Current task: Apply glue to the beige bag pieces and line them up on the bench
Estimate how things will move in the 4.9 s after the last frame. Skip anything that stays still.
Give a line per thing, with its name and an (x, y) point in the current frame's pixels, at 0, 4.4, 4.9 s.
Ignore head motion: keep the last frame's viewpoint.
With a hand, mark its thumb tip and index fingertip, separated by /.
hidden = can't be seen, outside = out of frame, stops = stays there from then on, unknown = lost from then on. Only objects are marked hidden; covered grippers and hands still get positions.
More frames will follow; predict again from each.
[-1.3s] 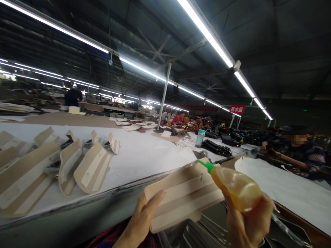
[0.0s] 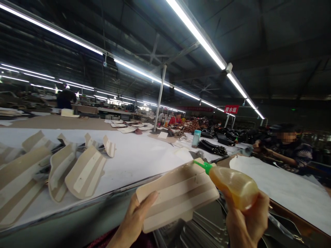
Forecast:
glue bottle with green nozzle: (233, 185) (219, 176) (216, 176)
beige striped bag piece: (178, 195) (131, 148) (131, 148)
beige striped bag piece: hidden (204, 177) (210, 174)
left hand: (157, 190)/(159, 181) (154, 167)/(153, 164) (156, 168)/(154, 165)
right hand: (223, 181)/(244, 186) (222, 175)/(218, 175) (219, 174)/(215, 175)

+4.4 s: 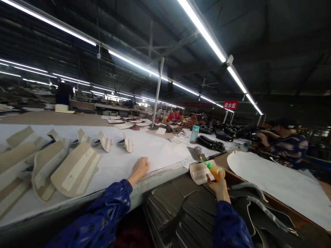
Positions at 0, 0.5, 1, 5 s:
glue bottle with green nozzle: (216, 171) (214, 171) (228, 165) hidden
beige striped bag piece: (202, 172) (208, 169) (211, 154) (176, 186)
left hand: (151, 162)/(149, 159) (152, 164)/(150, 160) (171, 173)/(169, 163) (163, 187)/(167, 176)
right hand: (219, 170)/(216, 170) (217, 169)/(212, 170) (234, 163)/(221, 157) unknown

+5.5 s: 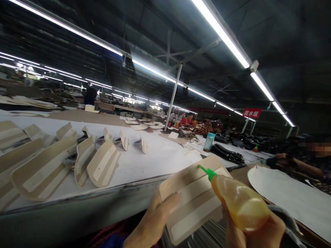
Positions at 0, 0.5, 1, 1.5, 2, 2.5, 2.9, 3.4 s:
glue bottle with green nozzle: (238, 201) (241, 206) (249, 205) (259, 204) (269, 202) (270, 200) (244, 202) (237, 197)
beige striped bag piece: (195, 196) (197, 200) (195, 201) (199, 203) (200, 203) (198, 201) (192, 198) (191, 197)
left hand: (180, 192)/(180, 177) (178, 193)/(177, 182) (175, 193)/(174, 189) (177, 195)/(176, 187) (178, 195)/(180, 185) (178, 192)/(180, 178) (176, 189)/(176, 173) (175, 190)/(176, 178)
right hand: (221, 199)/(245, 202) (226, 201)/(251, 204) (231, 199)/(264, 209) (241, 195)/(274, 207) (249, 193)/(283, 206) (251, 193)/(291, 209) (235, 197)/(257, 199) (225, 195)/(248, 196)

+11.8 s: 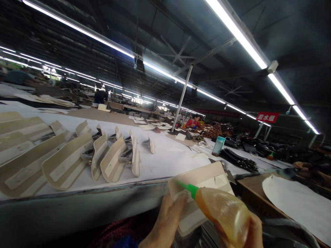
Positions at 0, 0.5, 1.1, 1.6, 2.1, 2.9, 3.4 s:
glue bottle with green nozzle: hidden hidden (244, 204) (257, 201) (249, 206) (272, 202) (282, 207)
beige striped bag piece: (199, 195) (202, 197) (205, 200) (202, 199) (201, 200) (205, 202) (203, 198)

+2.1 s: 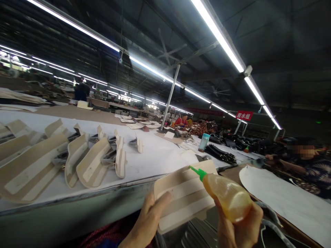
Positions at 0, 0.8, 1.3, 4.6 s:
glue bottle with green nozzle: (227, 196) (245, 190) (252, 194) (253, 216)
beige striped bag piece: (185, 196) (189, 197) (187, 194) (138, 161)
left hand: (171, 190)/(172, 179) (169, 191)/(171, 182) (167, 188)/(170, 180) (156, 177)/(151, 163)
right hand: (219, 193)/(237, 196) (228, 185)/(253, 194) (235, 189)/(260, 196) (272, 214)/(272, 214)

